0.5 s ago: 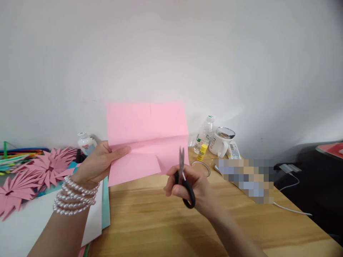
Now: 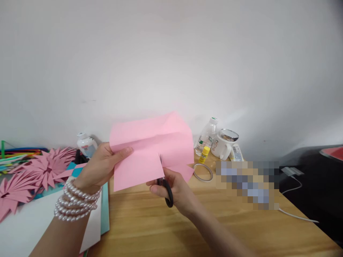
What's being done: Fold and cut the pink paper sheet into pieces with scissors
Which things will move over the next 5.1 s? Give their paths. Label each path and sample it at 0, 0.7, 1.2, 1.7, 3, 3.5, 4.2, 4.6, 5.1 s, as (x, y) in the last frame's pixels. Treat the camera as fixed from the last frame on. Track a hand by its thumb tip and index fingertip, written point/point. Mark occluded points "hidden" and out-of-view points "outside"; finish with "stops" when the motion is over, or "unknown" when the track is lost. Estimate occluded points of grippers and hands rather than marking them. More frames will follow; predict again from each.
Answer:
pink paper sheet: (150, 150) (157, 168) (157, 166) (157, 168) stops
black-handled scissors: (166, 184) (173, 186) (175, 187) (175, 187) (174, 186) stops
left hand: (134, 150)/(138, 144) (146, 169)/(146, 171) (145, 171)/(145, 167) (146, 171)/(146, 171) (148, 170)/(148, 175) stops
right hand: (150, 190)/(153, 183) (160, 193)/(162, 182) (162, 194)/(163, 181) (162, 193)/(164, 180) (162, 195)/(163, 179) (162, 193)/(162, 180) stops

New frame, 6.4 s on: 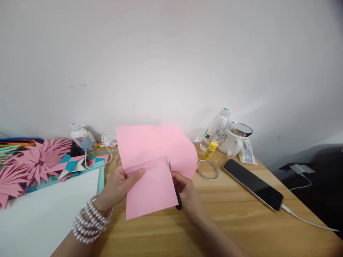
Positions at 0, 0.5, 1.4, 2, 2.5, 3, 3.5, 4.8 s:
left hand: (147, 171)/(148, 170) (146, 172)/(148, 171) (147, 172)/(147, 173) (140, 165)/(142, 164) (144, 169)/(146, 170) (145, 170)/(146, 170) (144, 171)/(146, 168) (142, 172)/(146, 168)

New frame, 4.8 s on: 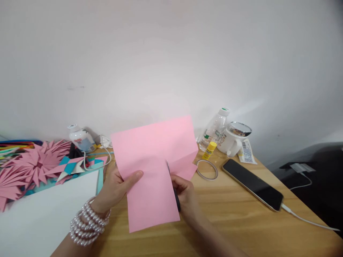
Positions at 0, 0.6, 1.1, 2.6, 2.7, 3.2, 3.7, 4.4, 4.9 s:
pink paper sheet: (151, 171) (151, 176) (151, 178) (152, 182) (152, 182) (151, 183) (151, 181) (150, 187) (150, 186)
left hand: (141, 173)/(144, 169) (143, 175)/(146, 173) (144, 177)/(148, 172) (146, 176)/(149, 174) (146, 176)/(148, 174) (146, 177)/(149, 174) (145, 174)/(145, 180) stops
right hand: (156, 198)/(160, 184) (157, 196)/(161, 176) (158, 195)/(161, 180) (158, 192)/(161, 183) (159, 192)/(161, 183) (159, 193)/(164, 188) stops

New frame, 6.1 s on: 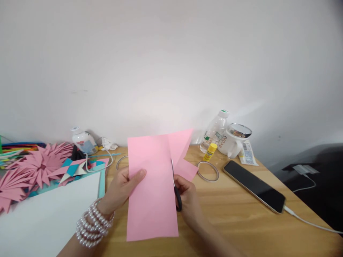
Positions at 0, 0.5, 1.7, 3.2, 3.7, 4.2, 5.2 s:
pink paper sheet: (152, 186) (151, 190) (151, 184) (155, 183) (154, 182) (155, 182) (159, 185)
black-handled scissors: (175, 186) (176, 184) (141, 208) hidden hidden hidden hidden
left hand: (146, 172)/(145, 183) (146, 174)/(146, 184) (155, 176)/(157, 180) (157, 172)/(158, 172) (156, 172)/(158, 174) (154, 172)/(157, 171) (154, 171)/(157, 168)
right hand: (160, 194)/(164, 186) (160, 193)/(167, 188) (170, 202)/(167, 186) (270, 195)/(260, 184) unknown

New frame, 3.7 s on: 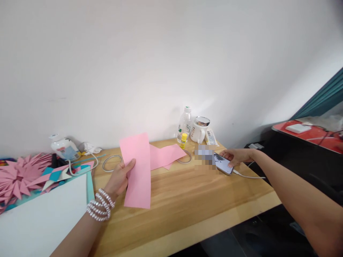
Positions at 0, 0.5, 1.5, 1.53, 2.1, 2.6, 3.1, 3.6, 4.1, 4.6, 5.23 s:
pink paper sheet: (137, 169) (138, 170) (142, 170) (141, 170) (125, 157) (133, 166) (137, 158) (141, 163) (141, 150) (131, 148) (136, 151)
black-handled scissors: hidden hidden hidden hidden (162, 156) (155, 162) (159, 158) (162, 157) (166, 158) (164, 158) (168, 155)
left hand: (138, 161)/(140, 163) (137, 161)/(139, 161) (136, 160)/(139, 159) (135, 159)/(139, 158) (117, 155)/(119, 155) (123, 153)/(127, 156) (133, 161)/(132, 169) (130, 159)/(129, 170) (142, 165)/(142, 166) (133, 158)/(135, 162) (135, 159)/(134, 156)

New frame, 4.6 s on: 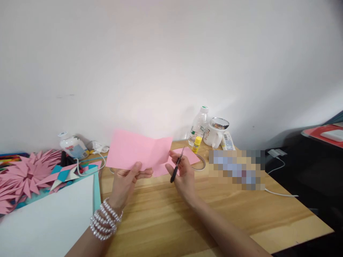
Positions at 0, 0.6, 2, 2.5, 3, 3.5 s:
pink paper sheet: (140, 152) (146, 155) hidden (132, 163) stops
black-handled scissors: (177, 166) (181, 162) (155, 187) stops
left hand: (143, 165)/(144, 168) (145, 165)/(142, 160) unknown
right hand: (167, 167)/(172, 157) (171, 161)/(177, 158) (146, 201)/(146, 184) (147, 200)/(148, 183) (146, 201)/(146, 183) (146, 197)/(149, 181)

